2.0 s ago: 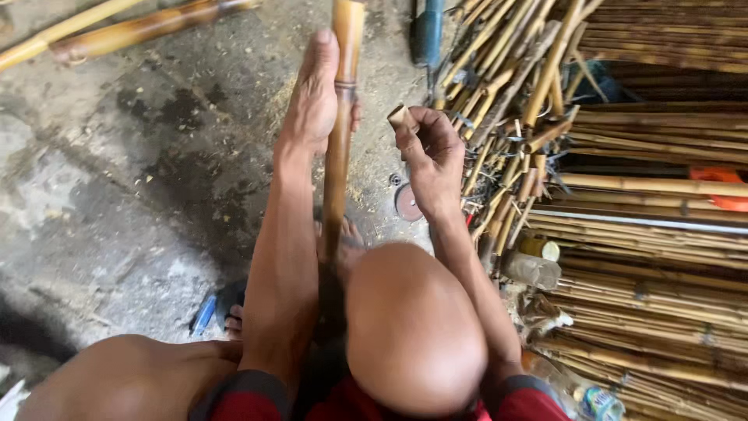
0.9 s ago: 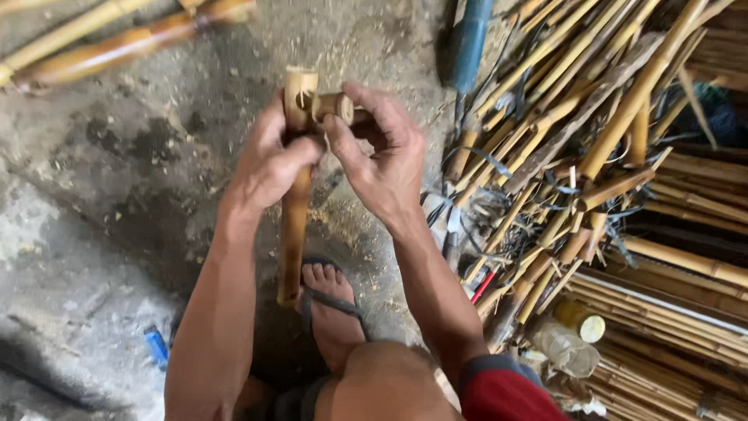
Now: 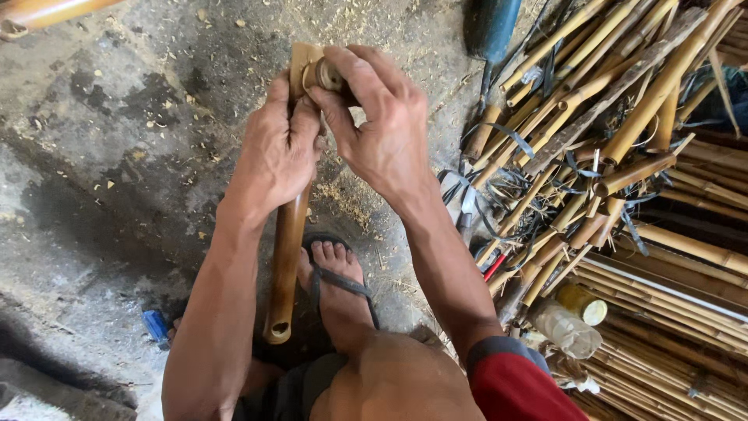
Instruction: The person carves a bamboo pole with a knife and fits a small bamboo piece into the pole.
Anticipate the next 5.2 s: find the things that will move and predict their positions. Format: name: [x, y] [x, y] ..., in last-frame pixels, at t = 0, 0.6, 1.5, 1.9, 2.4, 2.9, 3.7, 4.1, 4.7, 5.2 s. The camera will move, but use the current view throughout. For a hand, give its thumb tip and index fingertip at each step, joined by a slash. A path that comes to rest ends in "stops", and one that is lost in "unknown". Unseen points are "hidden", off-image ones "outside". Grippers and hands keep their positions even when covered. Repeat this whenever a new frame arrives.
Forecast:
bamboo pole with a hole near each end: [293, 205] [288, 190] [322, 202] [316, 202] [309, 202] [281, 199] [273, 196] [289, 198] [298, 196] [302, 203]
small bamboo piece: [324, 75] [372, 131] [369, 127] [369, 127] [369, 127] hidden hidden hidden hidden hidden
black-handled knife: hidden [473, 237] [468, 234] [516, 256] [672, 191] [328, 131] [317, 97] [335, 95] [346, 88] [351, 93]
left hand: [310, 94]/[315, 79] [293, 105]/[303, 112] [337, 122]/[350, 120] [330, 119]/[342, 116] [323, 117]/[335, 114] [290, 120]/[309, 120] [312, 127]/[281, 94] [325, 133]/[295, 101] [327, 100]/[293, 75] [332, 127]/[308, 94]
right hand: [318, 84]/[328, 49] [351, 135]/[359, 123] [467, 244]/[472, 238] [520, 290]/[522, 219] [653, 201]/[663, 207] [329, 140]/[325, 139] [299, 116]/[333, 119] [310, 114]/[347, 113] [318, 99]/[359, 98] [322, 114]/[364, 114]

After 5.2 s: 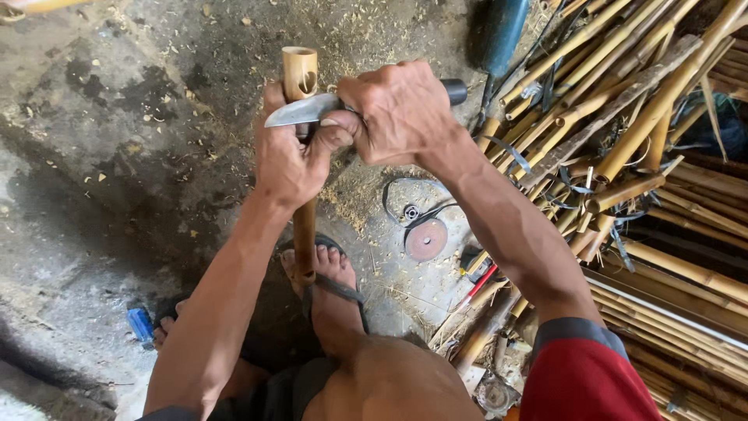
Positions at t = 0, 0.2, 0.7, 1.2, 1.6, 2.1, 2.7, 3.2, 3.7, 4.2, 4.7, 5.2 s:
bamboo pole with a hole near each end: [304, 208] [305, 205] [306, 200] [302, 195] [302, 196] [299, 194] [277, 190] [265, 199] [293, 106] [253, 172] [264, 167] [208, 171]
black-handled knife: [360, 103] [364, 103] [367, 97] [346, 114] [351, 110] [348, 107] [340, 75] [328, 75] [334, 89] [353, 69] [357, 94] [370, 177]
left hand: [339, 134]/[315, 100] [343, 121]/[309, 99] [345, 110]/[303, 86] [331, 137]/[310, 97] [334, 139]/[308, 95] [331, 132]/[317, 105] [282, 76]/[301, 88] [325, 92]/[296, 101] [333, 112]/[294, 113] [246, 43]/[271, 124] [297, 113]/[274, 85] [306, 123]/[285, 132]
right hand: [328, 120]/[369, 122] [335, 128]/[367, 120] [336, 106]/[370, 107] [327, 129]/[351, 132] [327, 123]/[351, 123] [322, 117]/[347, 121] [324, 84]/[333, 71] [321, 83]/[335, 86] [341, 98]/[346, 107] [347, 83]/[335, 78] [363, 100]/[340, 122] [348, 156]/[341, 159]

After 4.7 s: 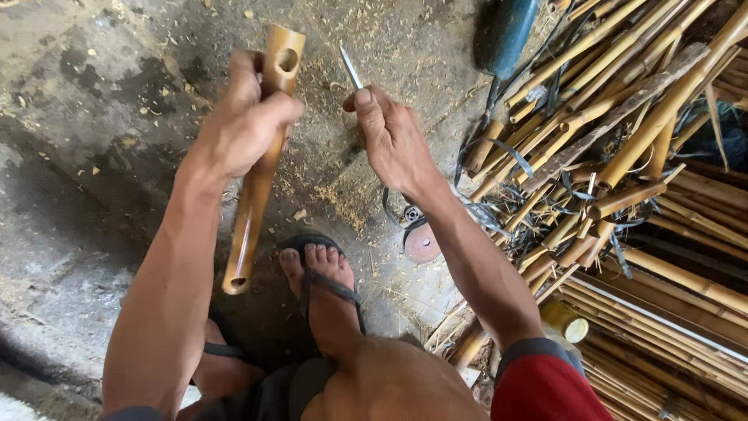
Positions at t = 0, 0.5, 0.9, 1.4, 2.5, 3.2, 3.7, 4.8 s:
bamboo pole with a hole near each end: [264, 164] [206, 165] [202, 150] [201, 145] [178, 142] [175, 146] [179, 146] [183, 154]
black-handled knife: [362, 91] [372, 176] [366, 178] [346, 137] [348, 146] [331, 108] [340, 148] [331, 165]
left hand: [299, 109]/[276, 79] [308, 118]/[286, 127] [316, 136]/[284, 105] [301, 103]/[276, 87] [288, 78]/[261, 101] [303, 83]/[257, 102] [275, 83]/[263, 104] [264, 97]/[262, 104]
right hand: [368, 99]/[343, 119] [350, 154]/[342, 157] [346, 151]/[334, 151] [336, 135]/[331, 122] [309, 119]/[296, 125] [326, 112]/[313, 114] [297, 116]/[290, 121] [287, 121]/[302, 136]

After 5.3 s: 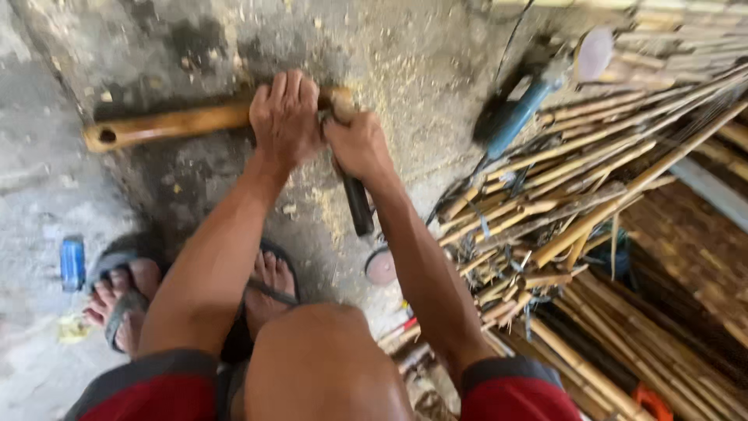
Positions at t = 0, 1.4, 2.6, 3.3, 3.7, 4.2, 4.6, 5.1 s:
bamboo pole with a hole near each end: [219, 117] [218, 118] [219, 117] [274, 50] [218, 27] [127, 3] outside [277, 58]
black-handled knife: [351, 181] [381, 168] [348, 171] [354, 210] [330, 233] [355, 230] [350, 233] [371, 71]
left hand: [317, 93]/[307, 105] [330, 104]/[307, 101] [311, 100]/[306, 91] [298, 73]/[277, 33] [238, 94]/[227, 54] [187, 66]/outside [261, 89]/outside [365, 44]/[386, 11]
right hand: [331, 128]/[335, 143] [338, 117]/[334, 130] [329, 126]/[323, 131] [340, 153]/[340, 117] [257, 182]/[252, 81] [204, 163]/[188, 119] [257, 160]/[230, 92] [383, 111]/[356, 103]

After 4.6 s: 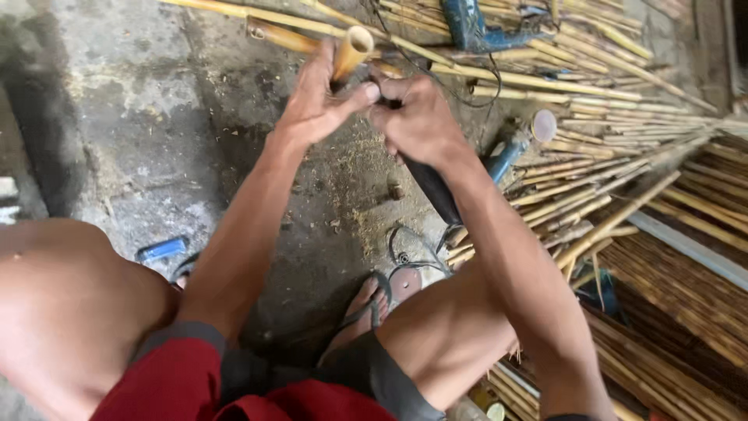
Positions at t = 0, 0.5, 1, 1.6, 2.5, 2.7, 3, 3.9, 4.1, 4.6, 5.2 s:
bamboo pole with a hole near each end: [346, 61] [387, 75] [337, 102] [360, 209] [394, 141] [398, 127] [388, 137] [390, 117] [384, 115] [367, 116] [387, 117]
black-handled knife: [415, 161] [421, 83] [430, 135] [532, 180] [452, 177] [457, 188] [452, 195] [442, 181] [447, 174] [436, 175] [447, 175]
left hand: [376, 90]/[348, 52] [419, 70]/[428, 56] [380, 57]/[375, 64] [396, 154]/[392, 139] [413, 147]/[416, 117] [431, 154]/[407, 116] [421, 157]/[399, 133] [421, 138]/[400, 105] [418, 139]/[393, 105] [396, 116]/[386, 109] [419, 124]/[397, 105]
right hand: [375, 118]/[360, 95] [426, 102]/[413, 100] [413, 108]/[416, 64] [461, 139]/[460, 153] [430, 144]/[412, 150] [430, 152]/[416, 163] [419, 159]/[416, 171] [422, 134]/[415, 150] [416, 131]/[413, 145] [412, 122]/[412, 139] [424, 124]/[423, 144]

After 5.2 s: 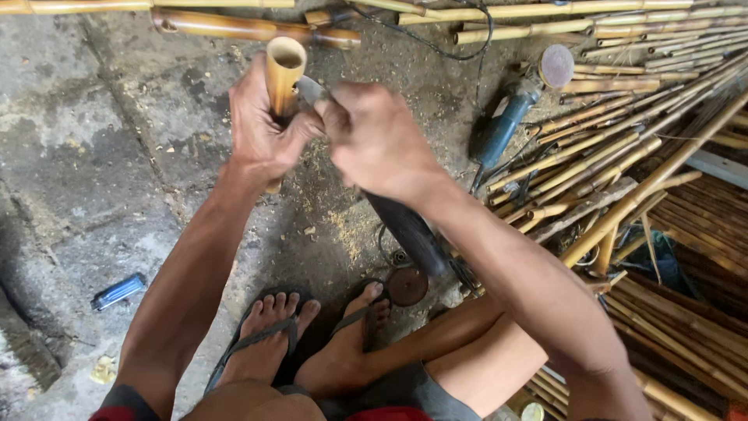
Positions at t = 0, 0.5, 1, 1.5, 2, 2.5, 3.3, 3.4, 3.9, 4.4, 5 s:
bamboo pole with a hole near each end: [280, 108] [278, 105] [289, 117] [294, 120] [298, 117] [296, 107] [298, 106] [294, 103] [306, 57] [310, 37] [296, 78]
black-handled knife: [372, 185] [373, 178] [370, 174] [374, 191] [339, 103] [381, 178] [357, 91] [343, 57] [435, 93] [374, 103] [369, 64]
left hand: [322, 113]/[303, 86] [319, 117]/[304, 98] [320, 127]/[312, 101] [324, 130]/[323, 104] [329, 116]/[323, 82] [337, 129]/[320, 81] [353, 85]/[325, 56] [345, 66]/[327, 53] [334, 30]/[329, 29] [306, 17]/[316, 31] [327, 33]/[324, 26]
right hand: [329, 113]/[330, 143] [337, 115]/[327, 135] [319, 111]/[313, 133] [337, 119]/[336, 144] [349, 111]/[344, 126] [338, 121]/[334, 139] [373, 81]/[362, 86] [378, 90]/[352, 50] [355, 54]/[373, 39] [345, 78]/[324, 47] [348, 48]/[329, 59]

